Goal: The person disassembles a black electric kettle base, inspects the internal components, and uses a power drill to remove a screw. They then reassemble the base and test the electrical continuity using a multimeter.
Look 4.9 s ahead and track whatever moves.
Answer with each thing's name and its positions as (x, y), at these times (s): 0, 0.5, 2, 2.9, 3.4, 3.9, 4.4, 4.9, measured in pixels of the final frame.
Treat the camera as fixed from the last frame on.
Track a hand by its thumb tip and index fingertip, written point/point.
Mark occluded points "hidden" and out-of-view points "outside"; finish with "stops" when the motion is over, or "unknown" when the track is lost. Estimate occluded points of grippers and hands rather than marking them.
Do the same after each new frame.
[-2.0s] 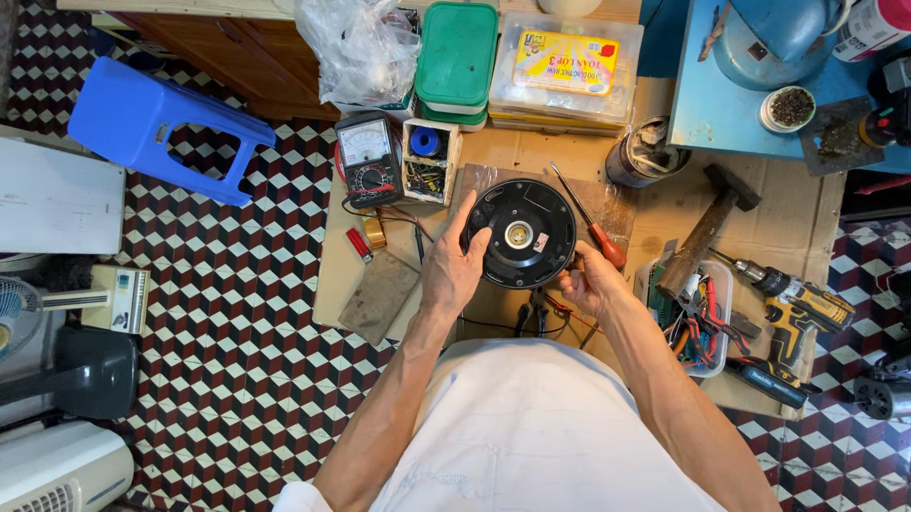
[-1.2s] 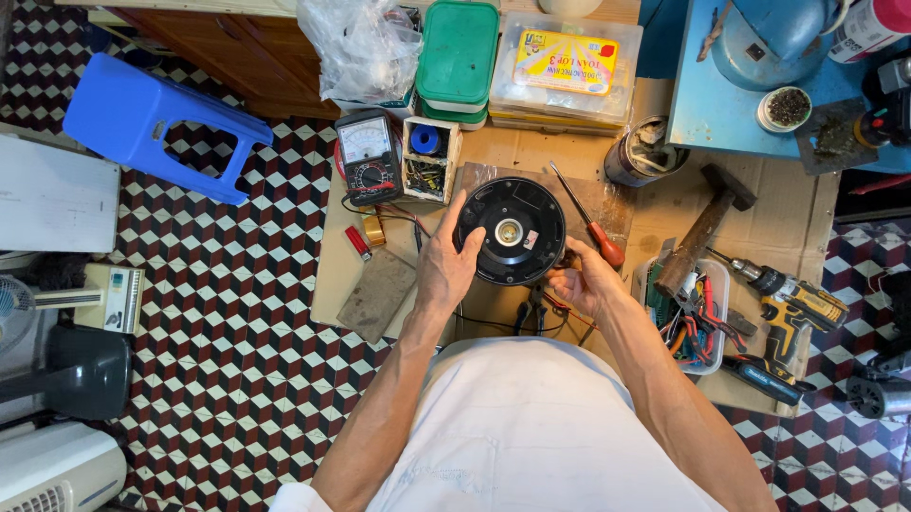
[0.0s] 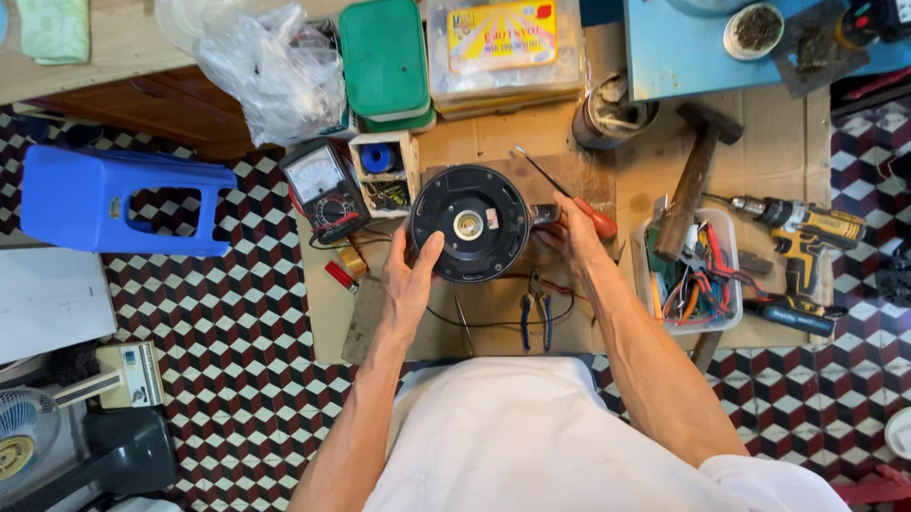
dark electric kettle: (470, 223) (475, 231) (456, 245) (483, 262) (520, 256) (512, 222) (521, 208) (532, 233)
red multimeter probe with lead: hidden hidden hidden hidden hidden hidden (689, 304) (668, 328)
left hand: (440, 238)/(427, 217) (437, 238)/(430, 213) (406, 279)/(399, 249) (446, 324)/(425, 275) (490, 294)/(502, 296) (489, 258)/(439, 213) (492, 243)/(447, 205) (522, 300)/(516, 285)
right hand: (560, 200)/(552, 208) (564, 199)/(560, 211) (545, 188)/(536, 200) (533, 227)/(558, 202) (518, 184)/(543, 150) (531, 207)/(552, 163) (679, 306)/(677, 294) (646, 326)/(648, 321)

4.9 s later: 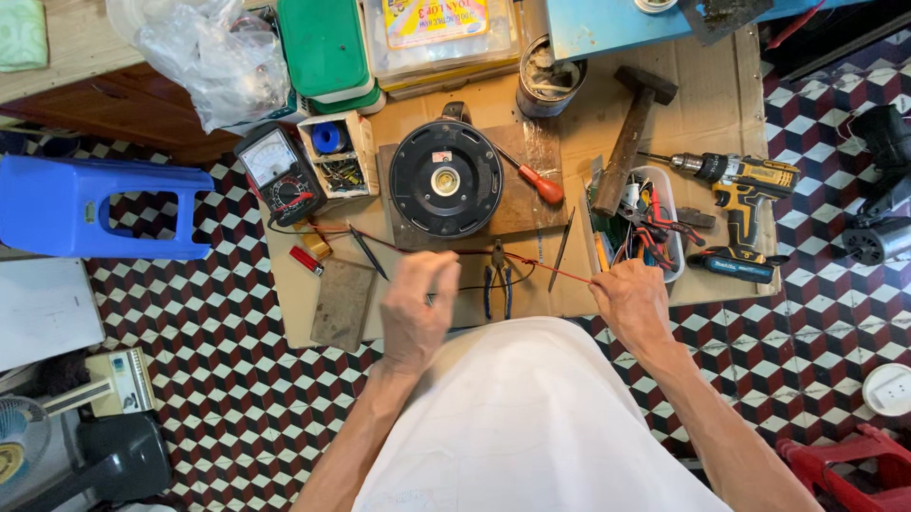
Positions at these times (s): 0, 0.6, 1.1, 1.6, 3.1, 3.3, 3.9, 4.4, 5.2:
red multimeter probe with lead: (615, 289) (601, 301) (544, 253) (683, 233) (452, 209) (452, 198) (449, 199) (451, 200) (457, 199)
black multimeter probe with lead: (367, 252) (367, 252) (545, 307) (741, 216) (558, 187) (555, 185) (550, 192) (550, 193) (561, 182)
left hand: (455, 269)/(449, 255) (551, 309)/(575, 296) (503, 282)/(531, 297) (451, 315)/(482, 338) (442, 223)/(432, 215) (452, 205)/(447, 199) (454, 198)/(449, 192) (455, 198)/(451, 193) (457, 191)/(454, 192)
right hand: (594, 289)/(596, 284) (586, 286)/(591, 274) (620, 313)/(567, 309) (651, 255)/(618, 248) (495, 194)/(500, 177) stops

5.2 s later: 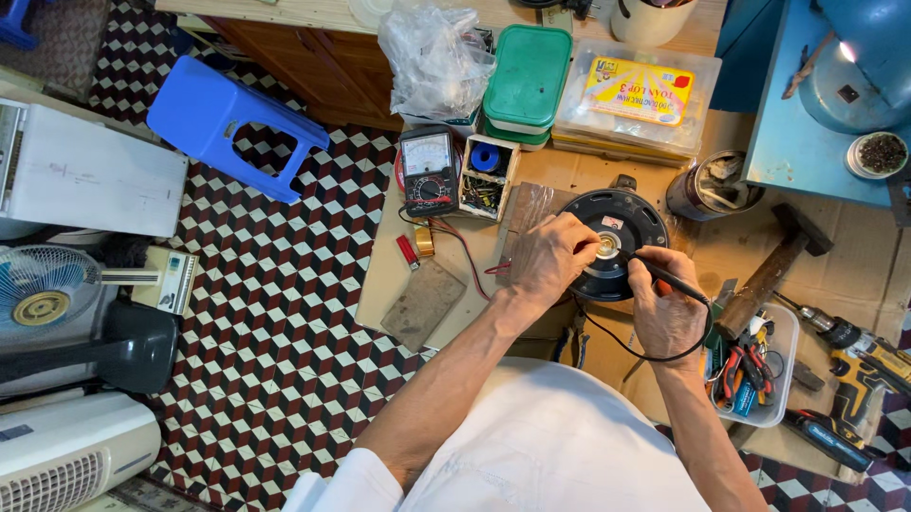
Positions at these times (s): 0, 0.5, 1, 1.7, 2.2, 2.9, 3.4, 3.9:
dark electric kettle: (612, 245) (612, 245) (612, 245) (602, 272) (578, 303) (588, 143) (674, 50) (669, 46)
red multimeter probe with lead: (555, 255) (555, 254) (549, 261) (522, 352) (522, 352) (522, 352) hidden hidden
black multimeter probe with lead: (669, 279) (669, 276) (677, 279) (689, 250) hidden hidden hidden hidden
left hand: (596, 246)/(592, 246) (595, 246)/(590, 246) (600, 248)/(597, 247) (579, 279)/(553, 254) (522, 337)/(517, 290) (502, 101)/(538, 111) outside/(481, 1) outside
right hand: (634, 264)/(642, 253) (635, 263)/(644, 252) (645, 263)/(652, 252) (703, 263)/(699, 252) (585, 247)/(607, 232) (589, 243)/(594, 239) (633, 165)/(640, 156) (624, 166)/(630, 160)

